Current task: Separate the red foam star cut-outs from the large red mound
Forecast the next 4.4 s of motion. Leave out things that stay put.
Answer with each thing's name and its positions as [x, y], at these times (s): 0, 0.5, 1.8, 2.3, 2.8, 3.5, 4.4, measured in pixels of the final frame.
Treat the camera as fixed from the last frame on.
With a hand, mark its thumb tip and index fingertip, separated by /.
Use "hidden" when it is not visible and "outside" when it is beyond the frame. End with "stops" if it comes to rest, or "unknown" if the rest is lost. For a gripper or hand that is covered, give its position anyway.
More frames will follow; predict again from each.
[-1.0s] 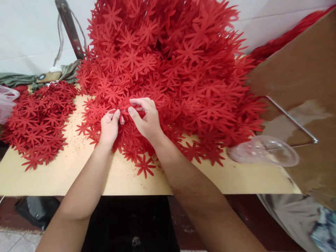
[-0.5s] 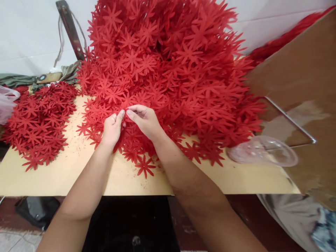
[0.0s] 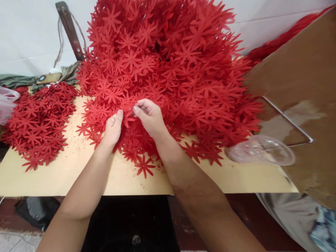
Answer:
left hand: [122, 110]/[127, 126] [125, 111]/[124, 120] [129, 112]/[120, 123] [119, 108]/[118, 114] [111, 104]/[119, 109] [124, 111]/[119, 115] [123, 113]/[116, 116]
right hand: [132, 106]/[135, 108] [136, 104]/[136, 95] [125, 115]/[129, 114] [144, 98]/[147, 103] [135, 102]/[140, 107] [129, 110]/[132, 110] [145, 98]/[144, 96]

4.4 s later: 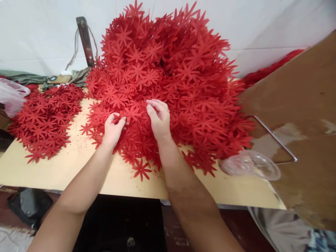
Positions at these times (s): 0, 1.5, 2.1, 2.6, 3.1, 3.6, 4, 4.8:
dark red foam star cut-out: hidden hidden hidden hidden hidden [141, 123] [137, 123] [144, 116]
left hand: [126, 117]/[119, 118] [137, 127]/[137, 116] [71, 123]/[71, 119] [73, 119]/[72, 118] [105, 108]/[112, 109] [139, 120]/[144, 118] [126, 119]/[133, 105] [129, 118]/[140, 114]
right hand: [148, 105]/[148, 103] [155, 113]/[155, 103] [151, 114]/[148, 110] [152, 114]/[149, 111] [143, 113]/[140, 108] [153, 104]/[131, 117] [137, 112]/[134, 118] [148, 109]/[142, 110]

